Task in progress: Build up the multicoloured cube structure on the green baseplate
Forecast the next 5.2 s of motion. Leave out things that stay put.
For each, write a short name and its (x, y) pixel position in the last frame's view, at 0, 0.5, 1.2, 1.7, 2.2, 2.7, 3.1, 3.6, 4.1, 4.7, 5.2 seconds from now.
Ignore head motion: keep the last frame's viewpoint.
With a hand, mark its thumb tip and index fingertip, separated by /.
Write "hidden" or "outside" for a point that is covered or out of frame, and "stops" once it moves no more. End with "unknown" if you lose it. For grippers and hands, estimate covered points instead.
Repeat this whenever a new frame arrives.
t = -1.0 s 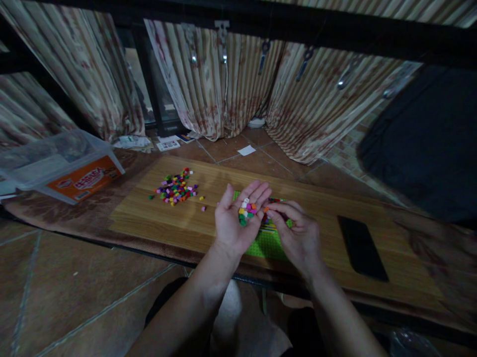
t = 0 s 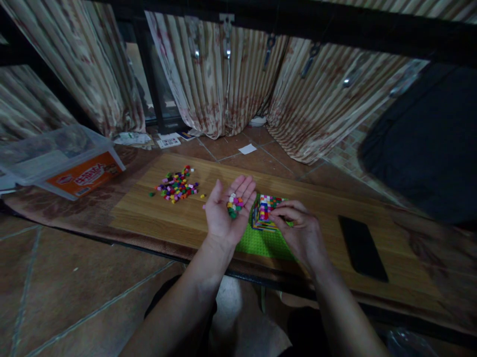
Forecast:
handful of small coloured bricks: (234, 205) (239, 209) (253, 212) (245, 210) (231, 204) stops
small orange brick: hidden hidden (262, 209) (285, 205) (279, 211) (276, 208) (271, 211) hidden hidden hidden hidden
left hand: (222, 180)/(242, 175) (227, 184)/(248, 180) (239, 183)/(268, 183) (232, 183)/(257, 182) (223, 181)/(239, 177) stops
right hand: (271, 215)/(268, 216) (271, 215)/(266, 220) (267, 214)/(258, 204) (281, 210)/(283, 205) (280, 216)/(278, 213) (279, 213)/(274, 211) (276, 214)/(269, 215) (278, 214)/(271, 213) (277, 213)/(272, 214) stops

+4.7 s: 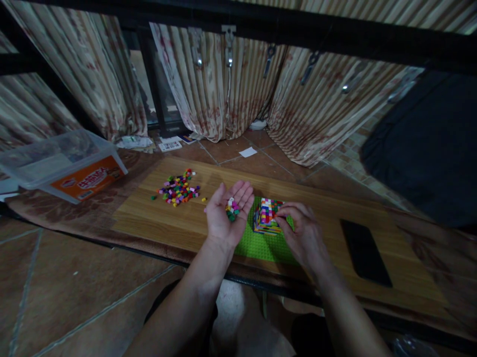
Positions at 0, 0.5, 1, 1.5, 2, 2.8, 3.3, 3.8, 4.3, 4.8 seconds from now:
handful of small coloured bricks: (233, 209) (233, 209) (243, 212) (252, 217) (255, 219) (235, 209) stops
small magenta brick: hidden hidden hidden (257, 213) (260, 217) (279, 216) (278, 214) (279, 213) (275, 255) hidden
left hand: (226, 186)/(240, 181) (227, 186)/(240, 181) (233, 186)/(254, 184) (239, 188)/(268, 187) (244, 190)/(271, 190) (221, 182)/(244, 177) stops
right hand: (278, 217)/(275, 218) (276, 215)/(274, 218) (280, 212)/(277, 210) (265, 224)/(254, 215) (264, 224)/(258, 220) (282, 219)/(277, 215) (280, 218)/(275, 214) (282, 217)/(277, 214) (277, 218)/(270, 219) (281, 232)/(277, 231)

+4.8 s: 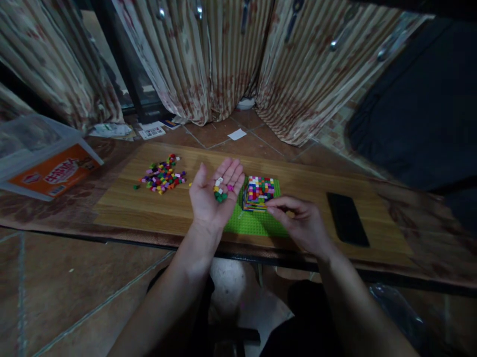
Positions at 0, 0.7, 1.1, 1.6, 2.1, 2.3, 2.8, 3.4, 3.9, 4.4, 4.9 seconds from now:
handful of small coloured bricks: (220, 190) (244, 200) (234, 195) (222, 190) (221, 190) (221, 191) (230, 195) (241, 196) (234, 192) (223, 190) (227, 194)
small green brick: hidden (248, 207) (268, 195) (270, 190) (261, 194) hidden hidden hidden hidden hidden hidden
small pink brick: (230, 187) (240, 189) (245, 191) (233, 185) (232, 187) (232, 188) (240, 193) (252, 191) (272, 188) (262, 191) hidden
left hand: (204, 163)/(227, 156) (230, 170)/(260, 168) (221, 167)/(246, 163) (209, 163)/(229, 159) (210, 164)/(229, 160) (211, 165)/(229, 160) (222, 169)/(239, 166) (229, 165)/(257, 164) (221, 163)/(246, 160) (212, 165)/(232, 160) (217, 166)/(237, 164)
right hand: (269, 209)/(265, 208) (252, 212)/(245, 207) (270, 199)/(269, 198) (271, 194)/(266, 192) (263, 195)/(261, 195) (263, 195)/(262, 195) (263, 195)/(258, 196) (259, 196)/(251, 191) (277, 189)/(273, 188) (266, 192)/(261, 192) (263, 191)/(262, 189)

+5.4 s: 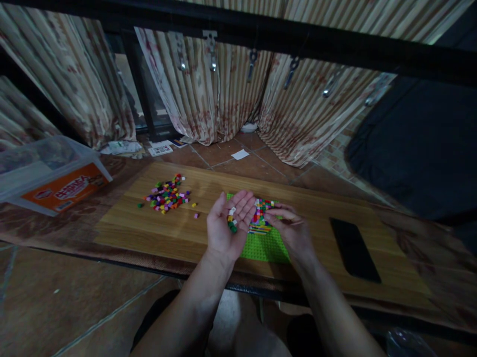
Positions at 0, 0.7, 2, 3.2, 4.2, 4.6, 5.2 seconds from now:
handful of small coloured bricks: (232, 220) (233, 221) (255, 231) (226, 218) (224, 218) (225, 218) (229, 220)
small white brick: hidden hidden (258, 220) (225, 209) (222, 210) (223, 210) (229, 211)
small white brick: hidden hidden (258, 233) (229, 219) (227, 219) (228, 219) (232, 221)
left hand: (226, 193)/(244, 193) (229, 195)/(245, 194) (245, 197)/(273, 198) (219, 191)/(235, 188) (218, 191)/(234, 190) (219, 192)/(235, 190) (222, 192)/(241, 191)
right hand: (265, 215)/(267, 213) (265, 217)/(270, 214) (269, 219)/(263, 216) (275, 215)/(271, 212) (272, 216)/(266, 208) (269, 209)/(271, 202) (268, 210)/(270, 203)

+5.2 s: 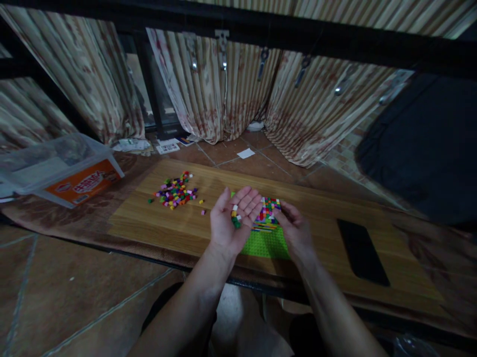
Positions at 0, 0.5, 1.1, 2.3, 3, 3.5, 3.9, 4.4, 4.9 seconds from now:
handful of small coloured bricks: (236, 216) (251, 224) (232, 216) (230, 217) (230, 217) (232, 217) (236, 219) (251, 223) (245, 220)
small white brick: (236, 207) (252, 214) (287, 208) (270, 215) hidden hidden hidden hidden hidden
small white brick: (238, 217) (254, 224) (235, 215) (233, 215) (233, 215) (235, 216) (239, 217) (255, 221) (282, 211)
left hand: (229, 188)/(248, 188) (241, 190)/(269, 193) (225, 186)/(244, 184) (224, 188)/(240, 187) (225, 188)/(241, 186) (228, 189)/(243, 188) (230, 188)/(249, 188) (237, 188)/(269, 189) (235, 188)/(260, 186)
right hand: (274, 208)/(276, 201) (259, 219)/(247, 209) (286, 211)/(286, 208) (273, 217)/(266, 215) (274, 213)/(276, 207) (271, 213)/(273, 207) (279, 209)/(279, 203) (260, 227)/(253, 218) (283, 216)/(280, 214)

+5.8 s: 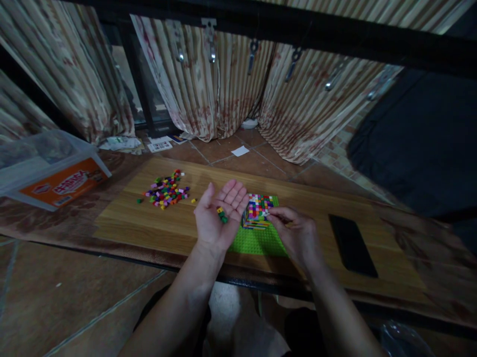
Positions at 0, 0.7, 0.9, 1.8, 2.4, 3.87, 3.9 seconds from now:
handful of small coloured bricks: (222, 214) (222, 215) (222, 216) (227, 218) (237, 219) (225, 215) (225, 215)
small green brick: hidden hidden hidden hidden (239, 223) (276, 204) (274, 204)
left hand: (214, 184)/(232, 182) (214, 184)/(231, 184) (214, 184)/(231, 184) (220, 187)/(237, 186) (226, 186)/(253, 185) (213, 184)/(230, 183) (213, 184)/(230, 183)
right hand: (269, 216)/(266, 215) (274, 214)/(271, 212) (271, 214)/(268, 215) (268, 214)/(264, 217) (240, 229)/(238, 225) (278, 207)/(274, 202) (277, 207)/(273, 202)

